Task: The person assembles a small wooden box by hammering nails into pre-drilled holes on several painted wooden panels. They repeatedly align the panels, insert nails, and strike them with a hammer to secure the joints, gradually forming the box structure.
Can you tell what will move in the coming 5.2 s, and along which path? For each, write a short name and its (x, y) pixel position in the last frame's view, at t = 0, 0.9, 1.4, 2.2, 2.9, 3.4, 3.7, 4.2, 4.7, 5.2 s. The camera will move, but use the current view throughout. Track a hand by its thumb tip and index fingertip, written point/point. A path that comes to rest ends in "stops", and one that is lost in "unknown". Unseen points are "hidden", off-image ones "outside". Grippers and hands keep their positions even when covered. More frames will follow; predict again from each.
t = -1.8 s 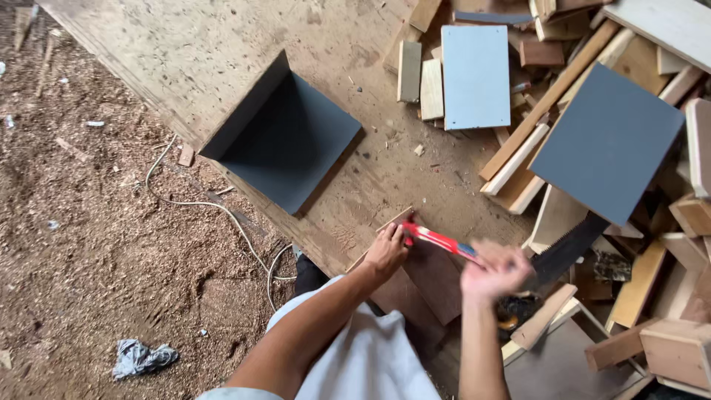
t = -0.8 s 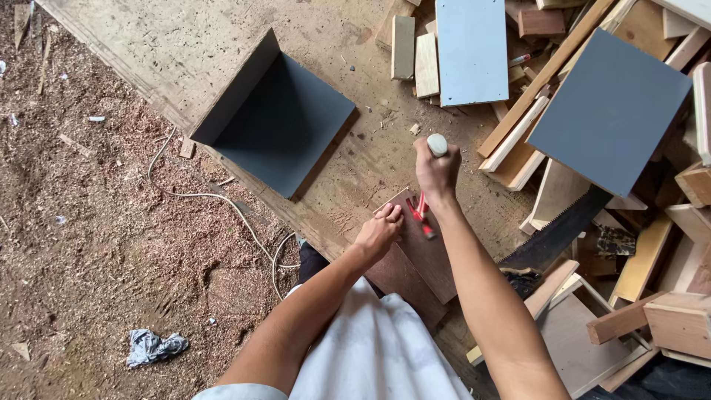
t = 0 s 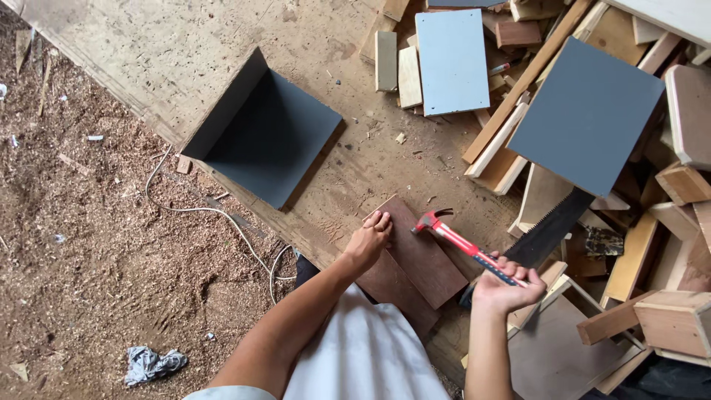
red claw hammer: (464, 246) (457, 209) stops
small rectangular panel, grey on one side and brown on the other: (419, 252) (415, 240) (408, 234) (344, 191) (371, 190) (360, 191) (358, 195) (360, 189) (357, 187) (341, 189)
left hand: (384, 243)/(390, 221) (381, 219)/(367, 204) (384, 195)/(375, 206) (303, 255)/(316, 232) (310, 256)/(316, 239) (319, 241)/(320, 221) (315, 248)/(323, 223) (309, 237)/(315, 213) (305, 228)/(311, 219) (302, 196)/(310, 208)
right hand: (536, 271)/(521, 280) (405, 270)/(437, 229) (404, 267)/(435, 218) (372, 191)/(360, 180) (398, 204)/(390, 184) (386, 190)/(369, 190) (359, 193)/(350, 190) (366, 189)/(365, 184) (370, 193)/(372, 187) (359, 219)/(391, 177)

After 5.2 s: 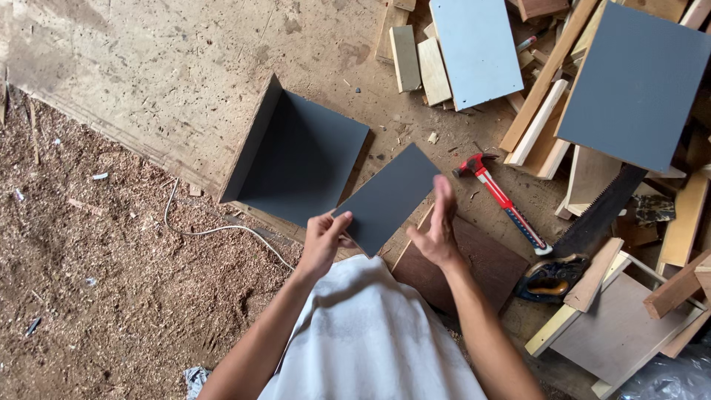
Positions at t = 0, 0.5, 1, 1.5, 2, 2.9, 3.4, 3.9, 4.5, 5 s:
small rectangular panel, grey on one side and brown on the other: (388, 199) (427, 166) (443, 179) (479, 170) (484, 176) (418, 207) (421, 212) (417, 233) (409, 209) (407, 202)
L-shaped assembly of two grey panels: (291, 153) (296, 153) (297, 138) (323, 109) (339, 96) (360, 116) (360, 128) (377, 168) (350, 140) (347, 144)
left hand: (349, 214)/(358, 223) (268, 132)/(229, 112) (256, 134)/(255, 154) (316, 156)/(324, 172) (261, 80)/(243, 85) (322, 119)/(276, 102) (345, 157)/(278, 134) (331, 172)/(322, 170) (335, 186)/(323, 181) (337, 197)/(327, 185)
right hand: (407, 224)/(435, 178) (433, 179)/(430, 187) (453, 190)/(449, 179) (467, 187)/(467, 181) (472, 193)/(475, 180) (447, 233)/(424, 201) (437, 234)/(434, 209) (440, 255)/(425, 228) (430, 214)/(410, 200) (441, 189)/(445, 175)

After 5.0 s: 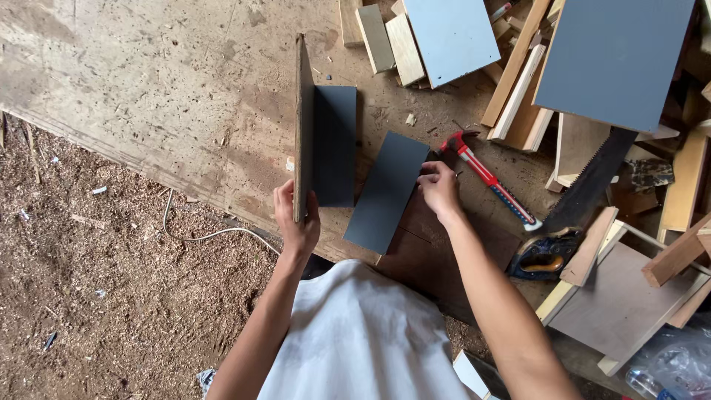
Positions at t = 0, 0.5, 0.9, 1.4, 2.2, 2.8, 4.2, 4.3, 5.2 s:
small rectangular panel, grey on one side and brown on the other: (388, 192) (394, 190) (404, 124) (339, 119) (325, 110) (336, 114) (332, 124) (333, 123) (338, 113)
L-shaped assembly of two grey panels: (319, 138) (326, 139) (317, 129) (302, 125) (283, 100) (293, 101) (300, 130) (300, 130) (292, 111)
left hand: (310, 192)/(298, 181) (322, 197)/(303, 167) (332, 225)/(302, 169) (284, 176)/(300, 142) (302, 152)/(293, 115) (309, 156)/(303, 120) (271, 110)/(280, 94) (272, 117)/(281, 103) (327, 139)/(303, 103)
right hand: (421, 177)/(424, 163) (409, 171)/(414, 165) (413, 105)/(426, 86) (327, 105)/(348, 65) (314, 96)/(333, 58) (335, 101)/(347, 81) (321, 167)/(349, 111) (320, 165)/(350, 106) (321, 164)/(345, 111)

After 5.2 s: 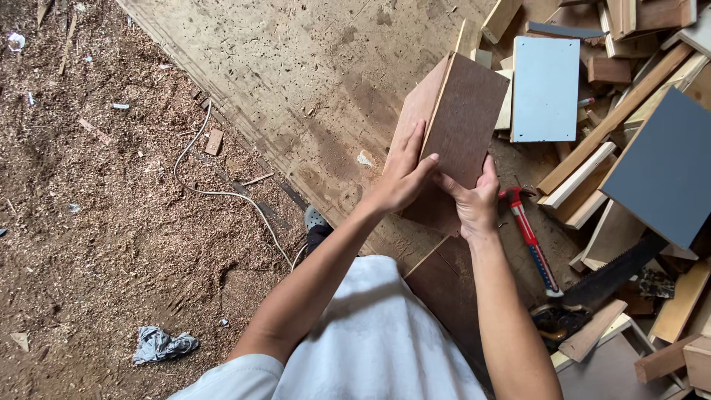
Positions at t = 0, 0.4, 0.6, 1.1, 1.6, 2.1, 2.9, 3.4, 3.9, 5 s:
red claw hammer: (528, 236) (528, 236) (528, 236) (528, 236) (528, 236) (528, 236) (528, 236) (528, 236) (528, 236) (516, 254)
small rectangular panel, grey on one side and brown on the other: (459, 139) (456, 140) (457, 140) (457, 140) (457, 140) (459, 160) (460, 157) (463, 148) (467, 187) (428, 188)
L-shaped assembly of two grey panels: (417, 120) (414, 117) (413, 116) (413, 117) (412, 118) (405, 179) (404, 174) (404, 168) (406, 144) (372, 117)
left hand: (435, 156)/(421, 117) (430, 157)/(420, 118) (427, 157)/(420, 119) (427, 156)/(421, 119) (430, 157)/(424, 120) (456, 94)/(449, 62) (456, 91)/(455, 64) (460, 81)/(457, 53) (409, 186)/(381, 146) (475, 174)/(478, 170)
right hand: (435, 175)/(463, 140) (434, 175)/(462, 141) (435, 176)/(464, 140) (435, 176)/(464, 140) (437, 178)/(463, 142) (440, 192)/(470, 155) (440, 188)/(471, 154) (443, 178)/(473, 145) (446, 205)/(468, 190) (499, 254)/(502, 257)

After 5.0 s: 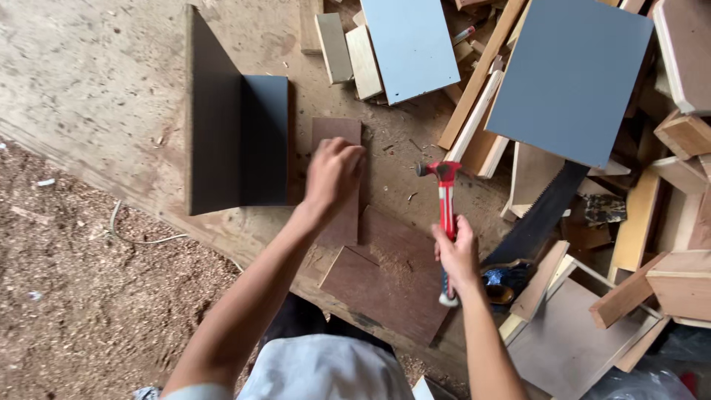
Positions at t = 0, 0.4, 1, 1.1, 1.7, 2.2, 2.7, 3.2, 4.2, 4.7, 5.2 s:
red claw hammer: (447, 222) (457, 248) (377, 229) (373, 231) (417, 250) (411, 256) (386, 221) (367, 215) (301, 196) (309, 210) (307, 213)
small rectangular panel, grey on one side and brown on the other: (336, 183) (336, 183) (341, 182) (341, 184) (384, 192) (380, 191) (362, 167) (356, 173) (339, 171) (334, 192) (332, 193)
L-shaped assembly of two grey panels: (233, 128) (233, 128) (233, 128) (233, 128) (233, 128) (233, 128) (232, 134) (237, 95) (239, 126) stops
left hand: (360, 153)/(362, 147) (382, 145)/(384, 141) (319, 235)/(316, 232) (321, 236)/(321, 235) (358, 250)/(356, 246) (337, 234)/(340, 226) (275, 202)/(278, 195) (292, 154)/(294, 151) (281, 199)/(282, 193) (266, 201)/(266, 193) (271, 206)/(269, 190)
right hand: (434, 226)/(440, 228) (443, 249)/(448, 252) (358, 234)/(372, 218) (355, 230)/(369, 217) (401, 239)/(412, 233) (394, 248)/(407, 242) (371, 217)/(381, 205) (349, 219)/(371, 211) (301, 185)/(321, 159) (310, 204)/(321, 210) (308, 208)/(317, 214)

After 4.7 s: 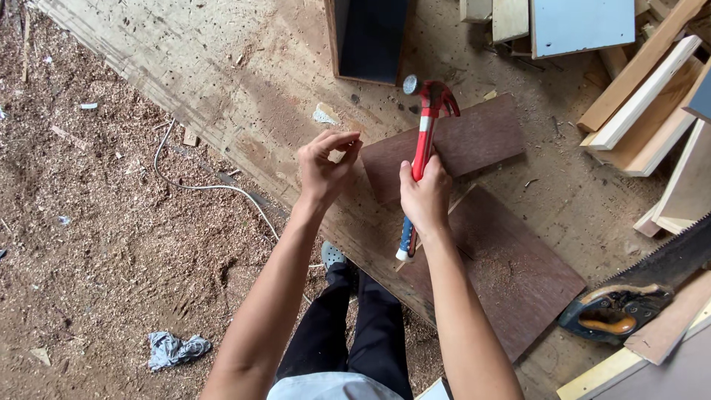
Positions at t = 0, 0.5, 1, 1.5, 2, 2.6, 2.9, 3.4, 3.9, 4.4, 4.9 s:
red claw hammer: (420, 161) (419, 163) (419, 167) (458, 187) (464, 195) (548, 256) (548, 249) (569, 229) stops
small rectangular panel, grey on one side and brown on the other: (444, 147) (445, 147) (447, 151) (462, 139) stops
left hand: (356, 144)/(360, 135) (360, 151)/(364, 132) (369, 151)/(368, 137) (413, 180)/(414, 165) (416, 184)/(417, 186) (507, 183)/(511, 172) (507, 194)/(516, 189) (552, 287)/(562, 281) outside/(647, 374) outside outside
right hand: (405, 159)/(416, 168) (403, 162)/(412, 171) (402, 162)/(413, 163) (418, 188)/(426, 190) (418, 194)/(427, 200) (515, 243)/(522, 257) (515, 242)/(526, 244) (527, 296)/(545, 288) outside (606, 369)/(608, 367) outside/(650, 398)

